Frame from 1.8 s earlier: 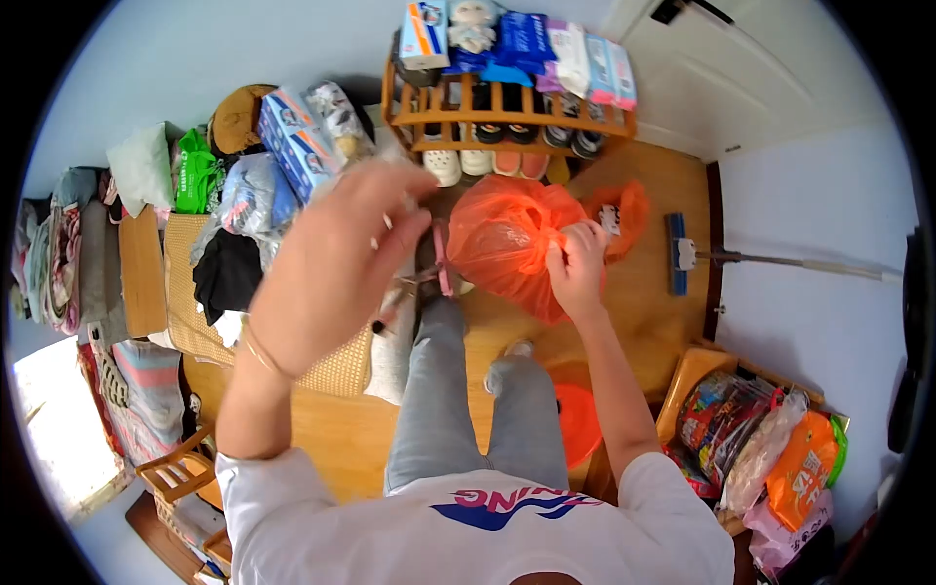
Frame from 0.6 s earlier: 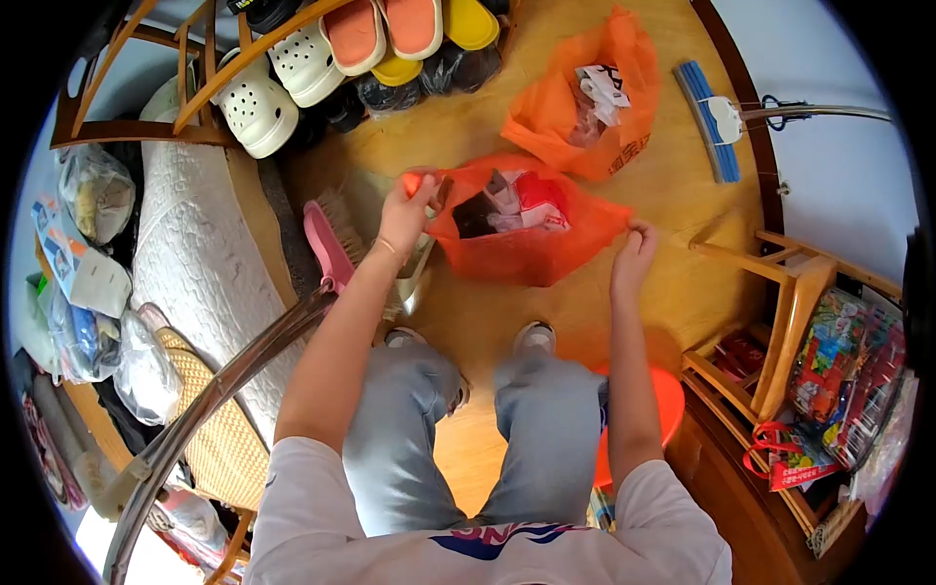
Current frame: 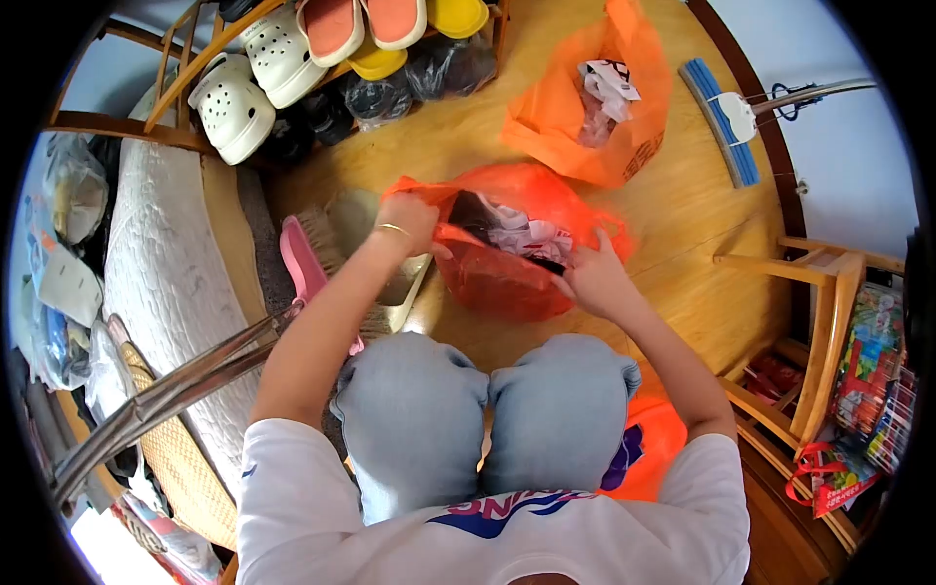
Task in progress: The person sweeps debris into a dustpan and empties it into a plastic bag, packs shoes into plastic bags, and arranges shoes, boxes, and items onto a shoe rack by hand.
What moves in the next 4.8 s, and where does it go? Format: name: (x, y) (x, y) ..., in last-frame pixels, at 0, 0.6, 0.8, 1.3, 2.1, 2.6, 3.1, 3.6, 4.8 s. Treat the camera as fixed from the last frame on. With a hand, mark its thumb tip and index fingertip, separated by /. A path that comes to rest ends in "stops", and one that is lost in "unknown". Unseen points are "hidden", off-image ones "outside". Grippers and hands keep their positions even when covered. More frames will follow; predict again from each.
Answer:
black strap sneaker: (469, 214) (469, 214) (469, 253) (506, 223) (458, 203) (453, 228) (420, 216) (405, 175) (98, 107)
black strap sneaker: hidden (505, 295) (505, 295) (505, 295) (505, 295) (510, 284) (528, 271) (504, 158) (137, 42)
left hand: (438, 258)/(430, 220) (451, 278)/(435, 225) (433, 310)/(422, 243) (445, 263)/(433, 226) (462, 233)/(448, 216) (453, 253)/(436, 239) (421, 244)/(409, 233) (400, 211)/(385, 194) (118, 104)/(111, 154)
right hand: (558, 272)/(566, 260) (499, 264)/(508, 248) (483, 263)/(499, 248) (568, 250)/(584, 243) (526, 275)/(527, 257) (535, 292)/(539, 274) (567, 281)/(571, 281) (549, 195)/(568, 199) (173, 34)/(191, 20)

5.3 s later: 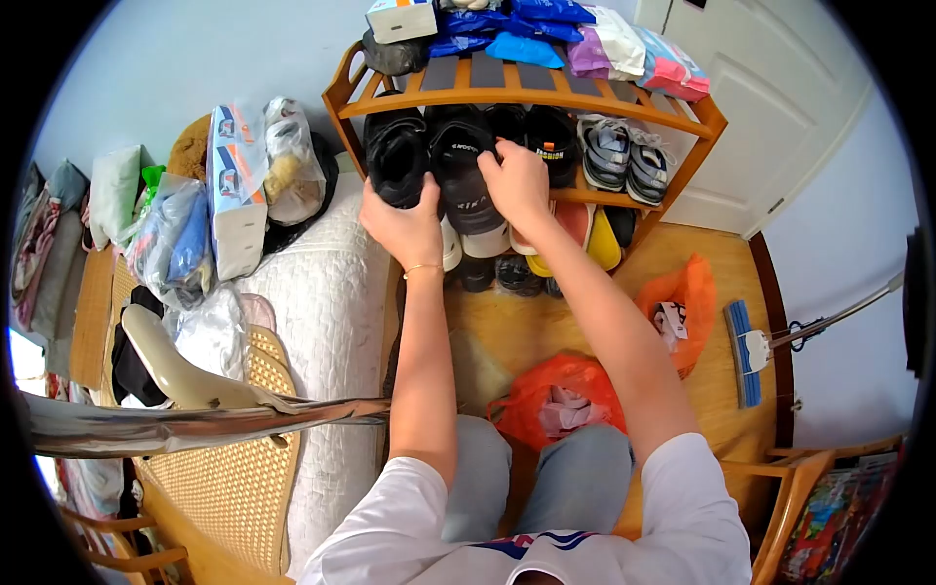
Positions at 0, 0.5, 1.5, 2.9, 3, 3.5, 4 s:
black strap sneaker: (464, 161) (462, 153) (454, 144) stops
left hand: (430, 178)/(376, 173) (427, 165)/(374, 167) (465, 164)/(425, 143) (445, 222)/(421, 196) (480, 243)/(472, 213) (562, 381)/(569, 376) (556, 378)/(561, 369)
right hand: (486, 154)/(496, 164) (467, 148)/(490, 163) (500, 163)/(519, 151) (514, 244)/(517, 216) (560, 269)/(561, 244) (625, 385)/(629, 373) (602, 418)/(611, 401)

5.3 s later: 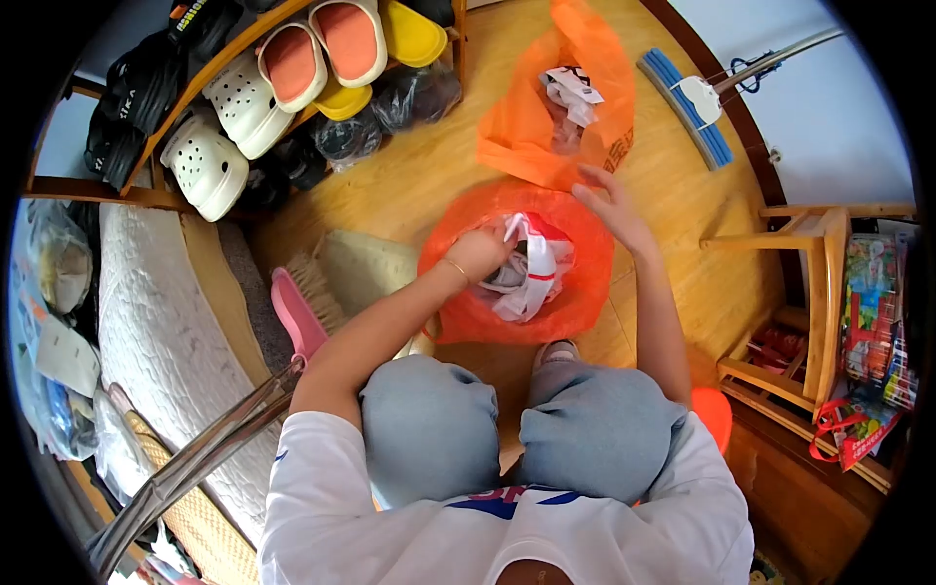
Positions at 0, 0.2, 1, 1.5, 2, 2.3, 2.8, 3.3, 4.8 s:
red-orange thin plastic bag: (518, 266) (516, 271) (513, 281) (535, 253) (615, 243) (595, 203) (556, 209) (513, 195) (493, 169)
white bag with red print holding white sneakers: (529, 266) (529, 268) (515, 209) (418, 165) (433, 212) (428, 200) (413, 204) stops
left hand: (499, 249)/(508, 234) (507, 254)/(514, 242) (445, 230)/(448, 209) (397, 214)/(384, 204) (413, 241)/(399, 233) (420, 230)/(406, 225) (514, 227)/(486, 106) (455, 151)/(465, 138) (498, 223)/(469, 136)
right hand: (578, 183)/(578, 174) (555, 226)/(558, 228) (600, 196)/(586, 206) (610, 207)/(605, 210) (712, 196)/(694, 183) (717, 177)/(694, 163) (603, 136)/(580, 134) (552, 189)/(547, 156) (499, 149)/(492, 134)

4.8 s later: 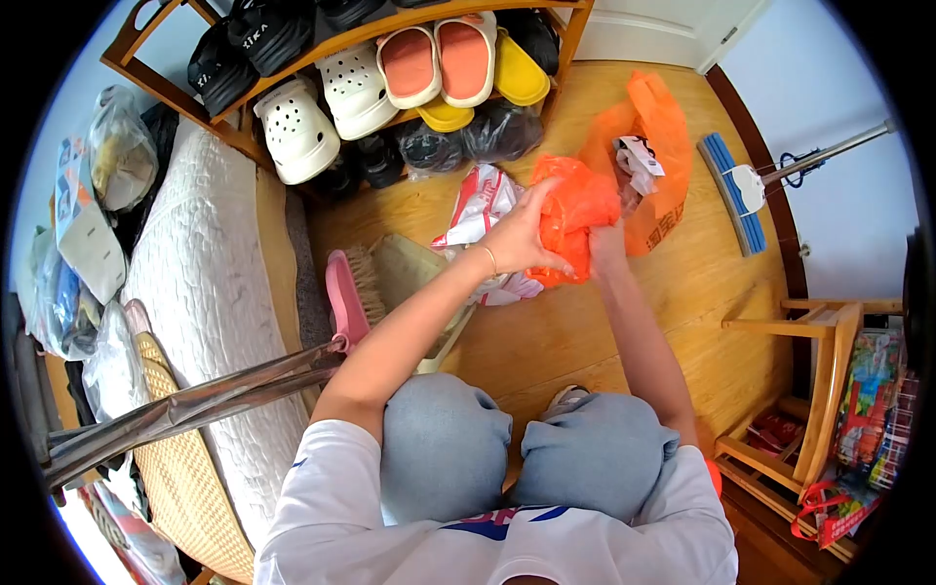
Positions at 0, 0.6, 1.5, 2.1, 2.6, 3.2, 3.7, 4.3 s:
red-orange thin plastic bag: (575, 214) (542, 226) (484, 157) (443, 155) (458, 142) hidden hidden hidden
left hand: (565, 262)/(558, 179) (515, 213)/(531, 192) (462, 150)/(480, 150) (451, 149)/(455, 148) (461, 147)/(442, 142) (463, 116)/(456, 108) (462, 145)/(464, 130) (465, 159)/(460, 145)
right hand: (579, 198)/(575, 183) (575, 182)/(576, 155) (503, 169)/(508, 154) (450, 166)/(451, 150) (485, 155)/(473, 138) (486, 149)/(478, 139) (488, 151)/(476, 137) (504, 193)/(499, 175)

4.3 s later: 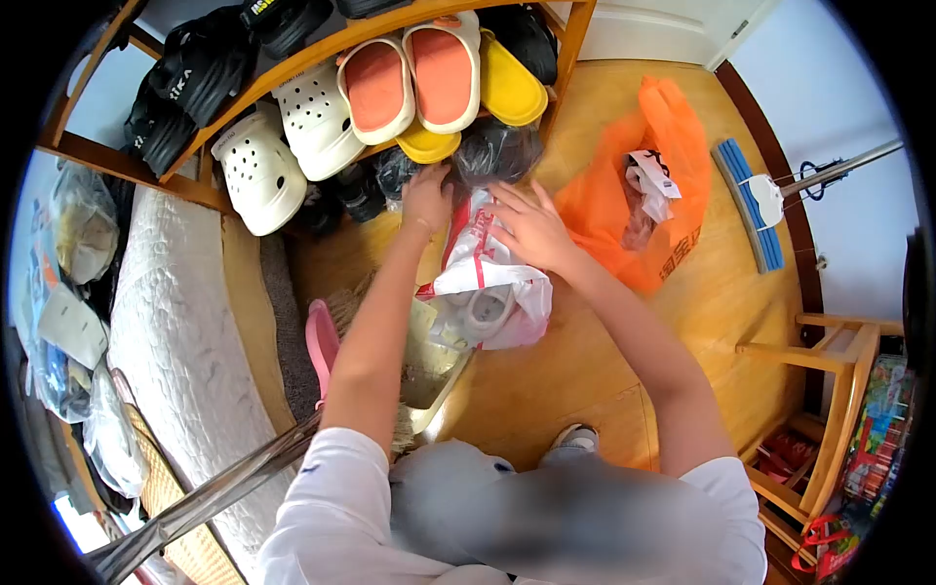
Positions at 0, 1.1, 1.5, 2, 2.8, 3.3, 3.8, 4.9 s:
white bag with red print holding white sneakers: (490, 275) (513, 273) (513, 288) (514, 292) (521, 296) (522, 303) (536, 306) (524, 300)
left hand: (453, 188)/(448, 170) (427, 242)/(420, 253) (436, 324)/(461, 305) (476, 269)/(445, 268) (514, 294)/(488, 268) (504, 314)/(491, 280) (522, 300)/(500, 235) (490, 336)/(489, 293)
right hand: (498, 230)/(492, 208) (569, 230)/(591, 230) (579, 308)/(586, 299) (562, 286)/(577, 286) (559, 313)/(556, 288) (572, 306)/(578, 298) (587, 332)/(585, 318) (552, 333)/(548, 336)

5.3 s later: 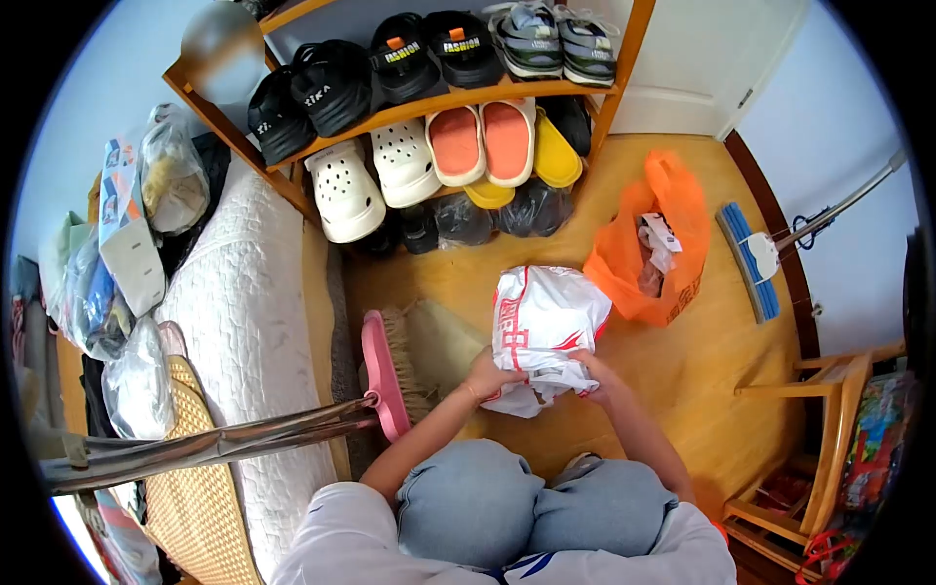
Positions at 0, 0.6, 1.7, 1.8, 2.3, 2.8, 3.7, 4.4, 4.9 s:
white bag with red print holding white sneakers: (546, 331) (504, 226) (446, 131) (442, 134) (393, 91) (307, 80) (302, 74) (308, 61) (310, 49)
left hand: (527, 377)/(514, 345) (473, 317)/(440, 251) (417, 205)/(373, 179) (422, 209)/(370, 182) (389, 160)/(326, 140) (279, 116)/(259, 112) (268, 84)/(251, 100) (269, 51)/(236, 84) (290, 72)/(246, 54)
right hand: (570, 354)/(559, 357) (575, 252)/(537, 253) (529, 197)/(490, 179) (526, 193)/(478, 184) (468, 114)/(423, 124) (340, 71)/(321, 86) (331, 53)/(317, 72) (327, 28)/(336, 53) (346, 59)/(371, 14)

